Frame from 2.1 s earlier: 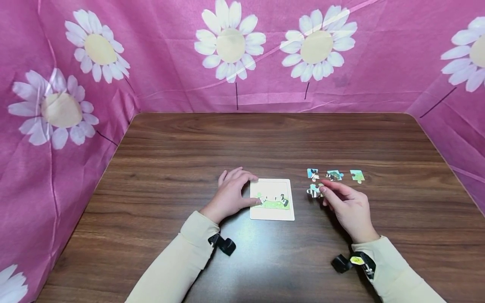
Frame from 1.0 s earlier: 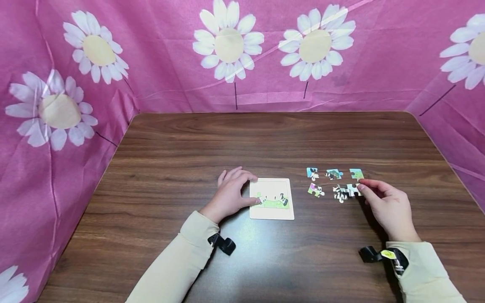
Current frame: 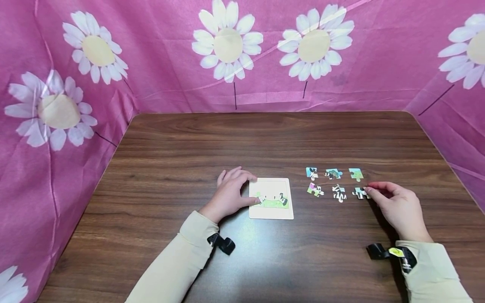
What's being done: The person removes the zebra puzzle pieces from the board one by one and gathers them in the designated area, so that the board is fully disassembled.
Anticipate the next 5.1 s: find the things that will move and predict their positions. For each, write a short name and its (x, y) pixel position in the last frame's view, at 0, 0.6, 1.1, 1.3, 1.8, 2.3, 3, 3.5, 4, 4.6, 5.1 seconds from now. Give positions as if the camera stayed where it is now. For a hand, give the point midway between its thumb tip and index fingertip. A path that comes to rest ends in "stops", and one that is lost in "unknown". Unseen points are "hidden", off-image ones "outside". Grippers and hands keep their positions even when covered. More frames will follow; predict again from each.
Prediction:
green corner puzzle piece with black patch: (260, 202) (260, 202) (260, 202) (260, 202) (260, 202) (260, 202) (260, 199) (261, 201) (265, 202) (259, 201) (269, 197)
right hand: (377, 189) (379, 185) (347, 186) (331, 188) (285, 198) (266, 201) (264, 203) (266, 204) (266, 206) (268, 205) (278, 202)

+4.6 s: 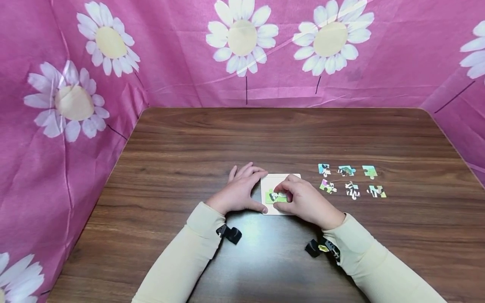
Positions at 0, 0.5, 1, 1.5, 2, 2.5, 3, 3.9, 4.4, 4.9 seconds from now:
green corner puzzle piece with black patch: (272, 197) (283, 193) (305, 197) (315, 202) (323, 203) (331, 203) stops
right hand: (281, 201) (291, 198) (313, 204) (322, 208) (331, 210) (338, 208) (339, 208) (299, 204) (283, 201) (285, 201)

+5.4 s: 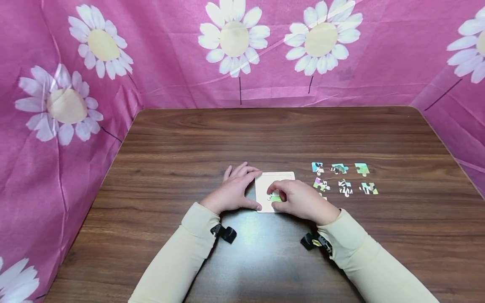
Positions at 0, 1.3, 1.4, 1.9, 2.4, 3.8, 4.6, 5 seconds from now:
green edge puzzle piece with zebra legs: (276, 196) (278, 193) (278, 194) (276, 192) (286, 194) (333, 205) (352, 205) (352, 204)
right hand: (276, 201) (281, 197) (281, 197) (279, 196) (290, 198) (340, 207) (360, 207) (361, 207)

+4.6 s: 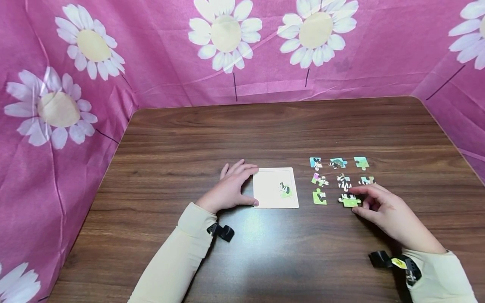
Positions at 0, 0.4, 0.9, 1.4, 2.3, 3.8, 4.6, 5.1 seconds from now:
green corner puzzle piece with zebra hindquarters: (286, 190) (286, 190) (286, 190) (286, 190) (286, 190) (277, 196) (282, 197) (306, 196)
right hand: (357, 202) (359, 202) (354, 198) (327, 202) (294, 192) (286, 199) (293, 198) (316, 197)

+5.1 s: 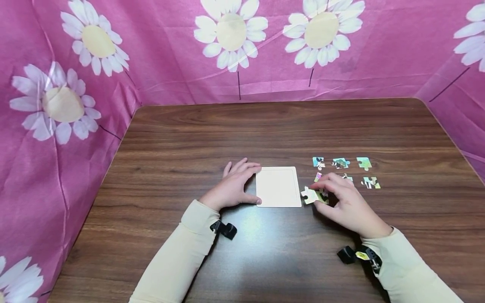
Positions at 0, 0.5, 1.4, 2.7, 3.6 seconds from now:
green corner puzzle piece with zebra hindquarters: (309, 195) (340, 196) (376, 200) stops
right hand: (320, 197) (351, 198) (390, 202) (392, 199) (394, 198)

